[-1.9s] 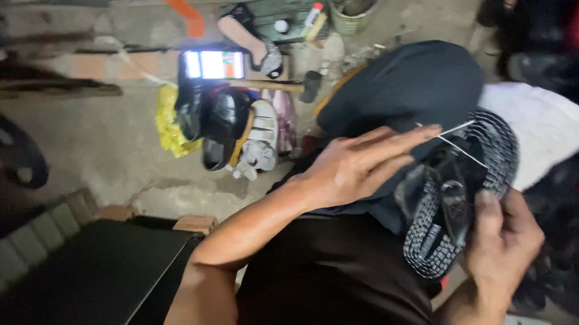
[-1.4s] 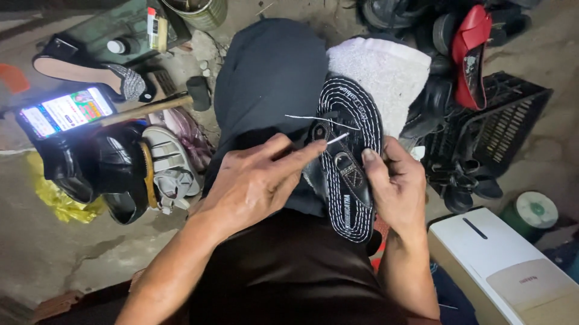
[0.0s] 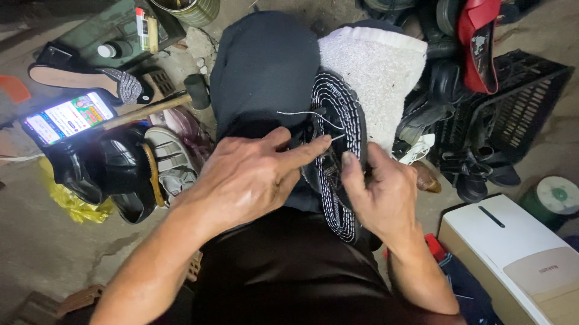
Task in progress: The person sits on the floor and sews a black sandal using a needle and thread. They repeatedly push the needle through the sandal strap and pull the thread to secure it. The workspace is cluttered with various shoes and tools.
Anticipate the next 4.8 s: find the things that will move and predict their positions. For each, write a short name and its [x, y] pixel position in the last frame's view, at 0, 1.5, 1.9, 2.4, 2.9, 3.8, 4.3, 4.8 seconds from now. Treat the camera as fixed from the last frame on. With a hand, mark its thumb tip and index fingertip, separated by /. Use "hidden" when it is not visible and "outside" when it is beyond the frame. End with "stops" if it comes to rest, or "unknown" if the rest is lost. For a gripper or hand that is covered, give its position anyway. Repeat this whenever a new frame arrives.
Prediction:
black sandal with white stitching: [339, 155] [329, 166] [326, 162] [327, 165] [327, 163] [332, 170] [325, 164] [340, 158]
sewing needle (hooked awl): [335, 138] [323, 137] [223, 142] [268, 143] [313, 187] [289, 158] [307, 169] [331, 154]
white thread: [312, 116] [334, 130] [282, 131] [360, 164] [320, 149] [310, 136] [313, 149] [335, 144]
left hand: [288, 173]/[325, 139] [323, 153]/[314, 134] [254, 157]/[208, 143] [285, 151]/[281, 158] [326, 174]/[302, 194] [290, 156]/[295, 154] [299, 166]/[286, 185] [303, 173]/[324, 158]
right hand: [347, 159]/[363, 183] [342, 154]/[342, 127] [356, 155]/[374, 115] [426, 245]/[409, 235] [330, 176]/[337, 136] [386, 154]/[383, 162] [319, 201]/[337, 161] [357, 178]/[363, 148]

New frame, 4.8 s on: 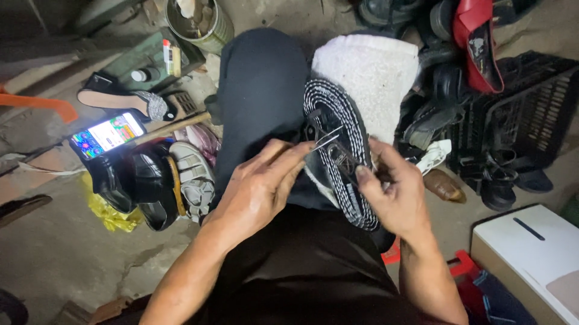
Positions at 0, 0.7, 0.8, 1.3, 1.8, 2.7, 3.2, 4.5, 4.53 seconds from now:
black sandal with white stitching: [339, 153] [343, 152] [343, 152] [331, 154] [323, 156] [325, 164] [326, 165] [324, 159] [323, 159]
sewing needle (hooked awl): [324, 144] [338, 136] [339, 135] hidden hidden [314, 138] [319, 139] [306, 183] [306, 184]
white thread: [327, 135] [337, 130] [337, 130] [355, 127] [369, 125] [331, 143] [335, 140] [311, 148] [311, 152]
left hand: [298, 162]/[318, 148] [306, 160]/[331, 144] [306, 160]/[332, 145] [302, 155]/[325, 142] [293, 146]/[303, 137] [316, 140]/[303, 143] [322, 147]/[315, 140] [303, 170]/[289, 182] [304, 170]/[291, 184]
right hand: [357, 172]/[362, 144] [365, 166]/[362, 141] [364, 166]/[361, 143] [336, 177]/[343, 148] [420, 117]/[430, 109] [332, 160]/[341, 154] [338, 149]/[331, 136] [317, 176]/[337, 124] [317, 176]/[337, 127]

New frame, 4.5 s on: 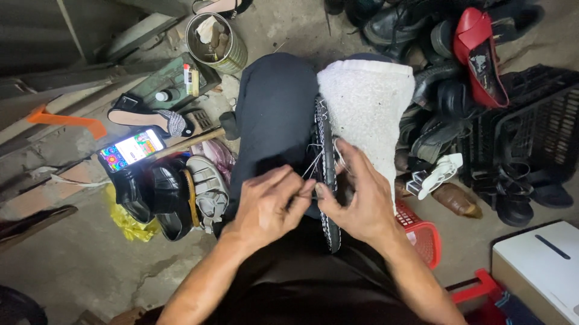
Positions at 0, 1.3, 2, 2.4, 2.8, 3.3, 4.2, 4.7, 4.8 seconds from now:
black sandal with white stitching: [327, 172] [330, 171] [340, 164] [339, 165] [331, 152] [332, 152] [325, 168] stops
sewing needle (hooked awl): [309, 194] [307, 178] [340, 158] [340, 158] [327, 156] [322, 155] [314, 152] stops
white thread: [313, 164] [320, 157] [332, 146] [332, 146] [332, 146] [332, 146] [344, 163] [335, 158] [340, 160]
left hand: [308, 182]/[295, 195] [310, 169]/[292, 190] [311, 179]/[331, 166] [309, 179]/[333, 164] [295, 174]/[323, 163] [300, 162]/[329, 154] [314, 154]/[299, 160] [318, 162]/[307, 159] [317, 167]/[305, 159]
right hand: [321, 188]/[339, 141] [323, 213]/[343, 173] [361, 195]/[363, 193] [360, 195]/[361, 187] [337, 195]/[341, 170] [327, 192]/[343, 164] [343, 194]/[340, 187] [340, 173]/[332, 147] [349, 175]/[338, 144]

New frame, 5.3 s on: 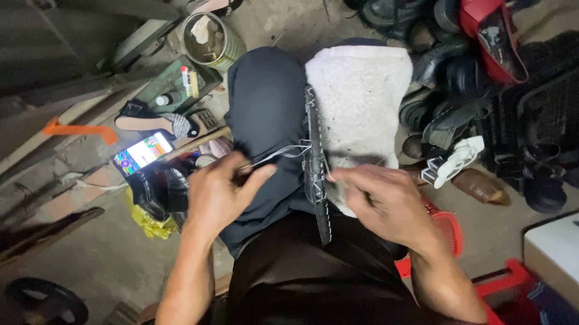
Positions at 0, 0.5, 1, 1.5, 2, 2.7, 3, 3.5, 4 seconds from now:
black sandal with white stitching: [316, 164] [315, 166] [319, 164] [321, 162] [331, 161] [334, 156] [336, 157] [326, 148] [317, 162]
sewing needle (hooked awl): [256, 164] [290, 150] [278, 161] [299, 170] [306, 159] [332, 159] [331, 160] hidden hidden
white thread: [288, 151] [303, 146] [362, 150] [310, 156] [321, 152] [327, 153] [327, 153] [337, 147] [347, 142]
left hand: [275, 174]/[248, 178] [297, 153]/[295, 135] [289, 158]/[296, 159] [300, 170]/[290, 187] [297, 174]/[298, 157] [303, 184]/[331, 165] [301, 185]/[328, 166] [294, 173]/[323, 159] [276, 165]/[298, 150]
right hand: [346, 180]/[323, 171] [309, 203]/[325, 147] [409, 149]/[404, 167] [311, 211]/[330, 176] [338, 204]/[342, 187] [363, 190]/[359, 173] [353, 196]/[354, 176] [323, 194]/[332, 165] [405, 132]/[406, 148]

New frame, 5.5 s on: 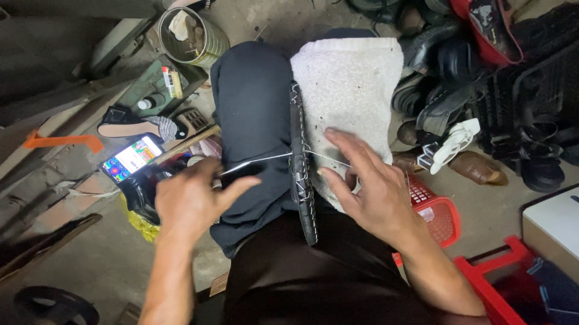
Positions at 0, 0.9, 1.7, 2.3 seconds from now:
black sandal with white stitching: [301, 164] [303, 166] [313, 162] [309, 166]
sewing needle (hooked awl): [226, 172] [282, 181] [306, 170] [276, 172]
white thread: [267, 159] [290, 161] [314, 165] [356, 158]
left hand: [257, 187]/[219, 180] [283, 182]/[280, 182] [294, 160]/[303, 153] [280, 169]/[281, 165]
right hand: [326, 172]/[327, 135] [299, 205]/[321, 146] [320, 196]/[325, 160] [414, 153]/[414, 172]

